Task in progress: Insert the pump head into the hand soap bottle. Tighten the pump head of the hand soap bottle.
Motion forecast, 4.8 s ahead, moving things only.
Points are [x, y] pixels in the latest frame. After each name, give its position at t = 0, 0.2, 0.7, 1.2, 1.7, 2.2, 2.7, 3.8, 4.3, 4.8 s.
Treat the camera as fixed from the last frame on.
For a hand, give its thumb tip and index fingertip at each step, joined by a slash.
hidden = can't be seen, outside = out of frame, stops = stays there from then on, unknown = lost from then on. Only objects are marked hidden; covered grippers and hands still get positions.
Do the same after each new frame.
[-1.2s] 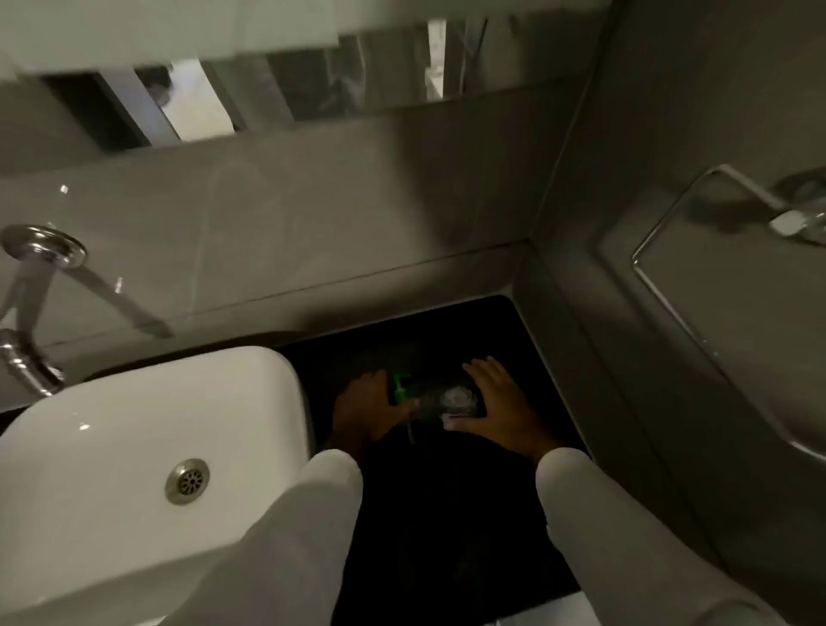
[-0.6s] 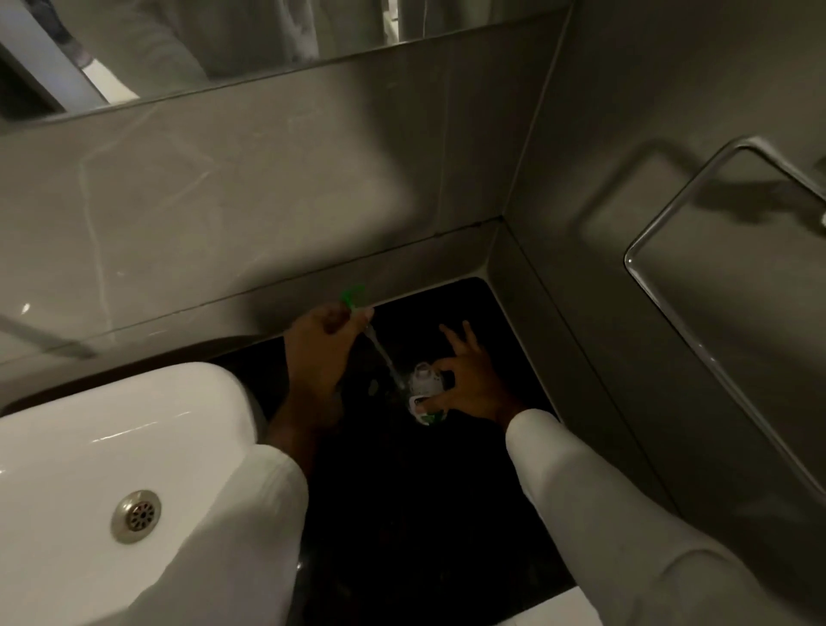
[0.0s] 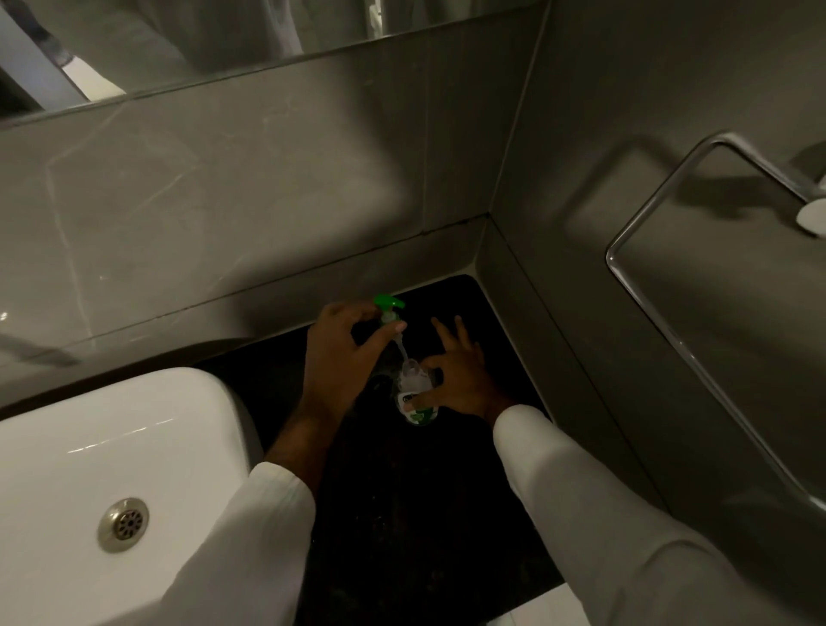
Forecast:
green pump head with tube: [390, 314] [404, 347] [415, 355] [415, 354] [409, 357] [409, 357] [415, 359] [412, 365] [411, 368] [404, 376]
left hand: [398, 325]/[385, 315] [407, 361]/[406, 351] [415, 380]/[407, 341] [422, 377]/[401, 345] [413, 379]/[396, 337] [425, 383]/[395, 342] [409, 381]/[413, 344] [418, 385]/[421, 359] [415, 353]/[408, 337] [407, 355]/[404, 357]

